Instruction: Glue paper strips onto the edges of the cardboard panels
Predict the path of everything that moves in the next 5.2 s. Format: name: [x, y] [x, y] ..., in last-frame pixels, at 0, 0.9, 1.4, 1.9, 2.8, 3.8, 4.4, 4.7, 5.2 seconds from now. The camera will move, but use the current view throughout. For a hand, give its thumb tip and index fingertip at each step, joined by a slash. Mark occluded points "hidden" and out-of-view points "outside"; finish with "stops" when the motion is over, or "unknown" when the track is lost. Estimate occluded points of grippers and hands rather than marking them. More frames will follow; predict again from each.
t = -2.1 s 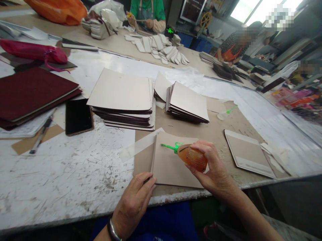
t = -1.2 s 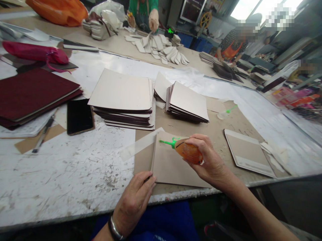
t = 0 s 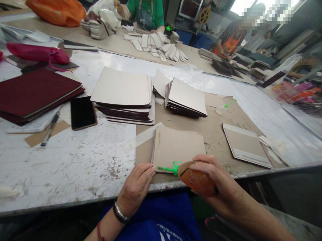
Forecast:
amber glue bottle with green nozzle: [195, 177] [238, 192] [258, 197] [270, 196] [254, 167] [262, 166] [220, 136] [222, 141] [221, 142]
left hand: [151, 175]/[157, 169] [152, 176]/[158, 170] [153, 176]/[159, 170] [155, 178]/[160, 170] [150, 179]/[160, 169] [163, 170]/[154, 163] [160, 170]/[156, 162] [160, 171]/[157, 161] [155, 173]/[156, 161]
right hand: [201, 184]/[191, 171] [234, 200]/[232, 182] [252, 206]/[252, 188] [260, 202]/[264, 185] [247, 176]/[248, 160] [272, 164]/[252, 154] [215, 139]/[223, 134] [217, 148]/[222, 143] [214, 172]/[206, 161]

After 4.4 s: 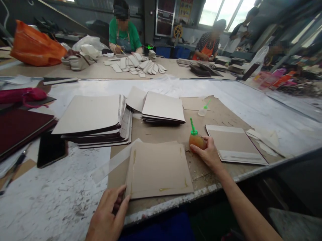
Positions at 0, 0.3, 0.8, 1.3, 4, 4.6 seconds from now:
amber glue bottle with green nozzle: [197, 142] [201, 147] [200, 148] [200, 148] [200, 147] [170, 134]
beige cardboard panel: [160, 169] [160, 169] [158, 169] [154, 165] [219, 108] [219, 108]
left hand: [129, 197]/[127, 187] [126, 200]/[128, 186] [122, 203]/[127, 186] [115, 193]/[120, 181] [133, 188]/[126, 173] [136, 194]/[133, 173]
right hand: [193, 146]/[203, 138] [199, 155]/[205, 148] [195, 186]/[186, 173] [189, 176]/[187, 165] [196, 152]/[204, 145] [164, 143]/[172, 131]

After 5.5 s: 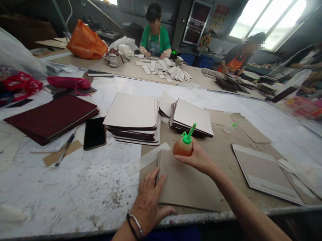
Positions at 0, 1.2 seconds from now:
amber glue bottle with green nozzle: [183, 147] [199, 212]
left hand: [170, 207]/[166, 177] [197, 223]/[195, 200]
right hand: [177, 157]/[181, 143] [221, 223]/[210, 186]

